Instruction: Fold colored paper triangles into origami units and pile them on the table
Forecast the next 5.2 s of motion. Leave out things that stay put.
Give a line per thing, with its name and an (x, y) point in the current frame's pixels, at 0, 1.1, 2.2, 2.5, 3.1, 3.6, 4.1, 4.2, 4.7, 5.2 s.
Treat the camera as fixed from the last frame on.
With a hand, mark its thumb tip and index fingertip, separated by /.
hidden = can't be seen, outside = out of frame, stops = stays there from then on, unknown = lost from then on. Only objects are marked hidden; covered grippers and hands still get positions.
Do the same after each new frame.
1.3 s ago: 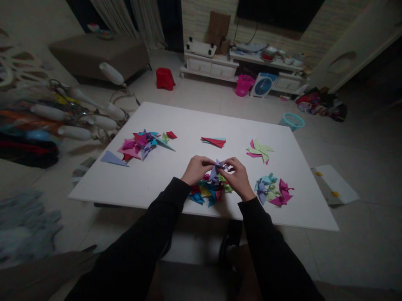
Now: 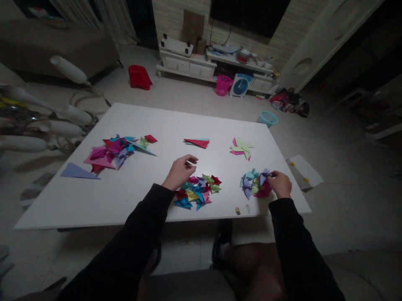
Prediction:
lavender paper crane: (121, 157) (112, 162) (202, 155) (206, 160) (199, 161) (197, 164) stops
left hand: (196, 168)/(198, 162) (137, 170)/(130, 168) (195, 171)/(201, 158) (197, 175)/(205, 162) (198, 167)/(198, 163) stops
right hand: (269, 177)/(269, 176) (201, 174)/(198, 170) (210, 160)/(210, 160) (212, 162)/(212, 164) (206, 162)/(206, 164) (204, 163)/(205, 163) (201, 170)/(199, 163) (201, 170)/(200, 163) (205, 170)/(204, 163) (205, 164)/(205, 167)

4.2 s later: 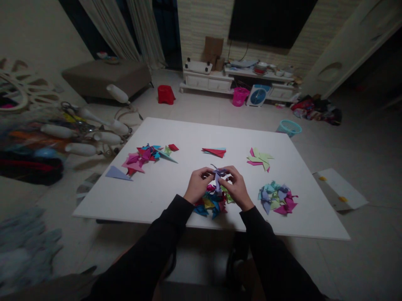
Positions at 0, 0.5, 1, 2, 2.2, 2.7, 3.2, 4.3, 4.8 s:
lavender paper crane: (218, 176) (217, 175) (217, 174) (217, 173) (222, 175) (277, 209) (277, 214) stops
left hand: (216, 175)/(218, 175) (216, 174)/(216, 174) (215, 174)/(216, 173) (218, 174)/(215, 173) (216, 176)/(215, 172) (220, 179)/(219, 174) (219, 178)/(219, 174) (149, 182)/(142, 179) (151, 181)/(144, 180)
right hand: (219, 178)/(218, 172) (223, 179)/(222, 172) (223, 174)/(223, 176) (223, 175)/(224, 178) (229, 178)/(229, 180) (286, 212)/(287, 213) (289, 213)/(283, 209) (218, 193)/(217, 193) (218, 195)/(218, 197)

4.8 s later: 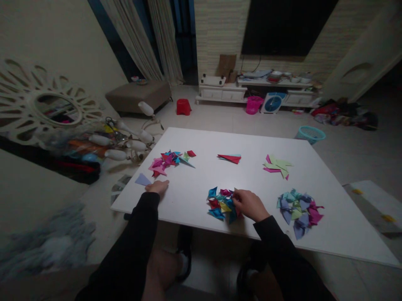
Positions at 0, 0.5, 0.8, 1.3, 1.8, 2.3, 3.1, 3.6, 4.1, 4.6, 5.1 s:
lavender paper airplane: (143, 180) (187, 169) (225, 159) (248, 161) (247, 160) (247, 159) (247, 158) (248, 160) (247, 162) (245, 161) (250, 163)
right hand: (234, 198)/(234, 199) (233, 196)/(232, 197) (232, 187)/(231, 189) (242, 170)/(243, 177) (243, 173)/(244, 174) (245, 171)/(246, 173) (244, 171)/(244, 174) (245, 173)/(245, 176) stops

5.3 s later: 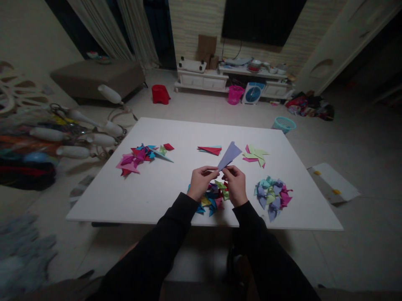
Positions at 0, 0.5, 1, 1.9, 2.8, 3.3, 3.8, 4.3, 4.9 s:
lavender paper airplane: (229, 155) (228, 156) (227, 155) (228, 153) (226, 154) (229, 154) (234, 155) (223, 157) (215, 161)
left hand: (220, 171)/(218, 169) (221, 173)/(216, 170) (217, 175)/(216, 170) (222, 173)/(220, 170) (220, 171)/(219, 169) (222, 175)/(218, 169) (218, 173)/(219, 170) (211, 176)/(212, 174) (190, 170)/(193, 164)
right hand: (222, 169)/(223, 171) (224, 167)/(223, 170) (223, 166)/(222, 169) (222, 166)/(225, 168) (223, 166)/(226, 166) (224, 166)/(226, 167) (224, 166)/(226, 167) (223, 171)/(220, 164) (218, 164)/(215, 161)

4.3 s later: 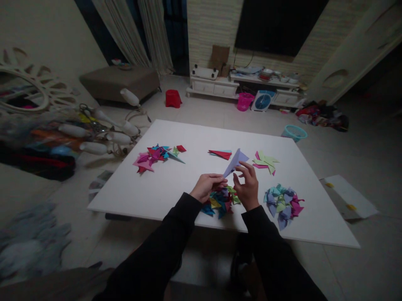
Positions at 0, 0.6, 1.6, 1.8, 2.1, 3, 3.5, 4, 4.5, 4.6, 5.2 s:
lavender paper airplane: (236, 161) (227, 165) (224, 153) stops
light blue paper airplane: (174, 157) (174, 157) (174, 157) (172, 157) (173, 158) (217, 159) (232, 167) (238, 165) (236, 159) (238, 160) (243, 164)
left hand: (224, 179)/(225, 177) (204, 171)/(208, 166) (210, 168)/(213, 163) (208, 168)/(211, 163) (208, 167)/(212, 162) (220, 169)/(221, 170) (230, 177)/(227, 171) (229, 178)/(228, 173) (230, 170)/(228, 170) (230, 170)/(228, 170) (234, 175)/(231, 173)
right hand: (236, 175)/(234, 168) (231, 168)/(227, 165) (178, 170)/(176, 165) (178, 169)/(176, 165) (180, 169)/(178, 164) (220, 178)/(225, 176) (231, 170)/(232, 174) (233, 170)/(234, 173) (234, 169)/(236, 171) (235, 169)/(237, 171) (238, 170)/(236, 169)

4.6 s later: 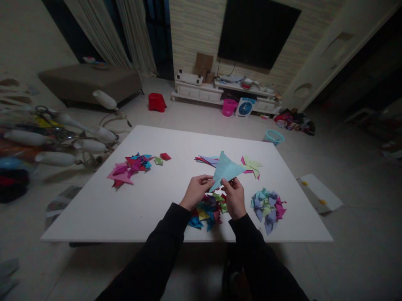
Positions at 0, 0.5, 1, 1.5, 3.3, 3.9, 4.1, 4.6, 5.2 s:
light blue paper airplane: (225, 169) (230, 173) (225, 177) (213, 172) (214, 163) stops
small green origami piece: (158, 161) (158, 161) (158, 161) (158, 161) (169, 159) (215, 184) stops
left hand: (218, 181)/(216, 180) (222, 185)/(219, 183) (217, 190)/(216, 185) (206, 181)/(204, 178) (176, 167)/(176, 166) (212, 191)/(216, 192) (209, 189)/(214, 190) stops
right hand: (223, 179)/(224, 180) (226, 179)/(224, 178) (224, 184)/(222, 181) (216, 194)/(214, 192) (208, 205)/(205, 202) (230, 181)/(228, 178) (226, 179)/(223, 180) (221, 185)/(221, 187) (221, 184)/(220, 184)

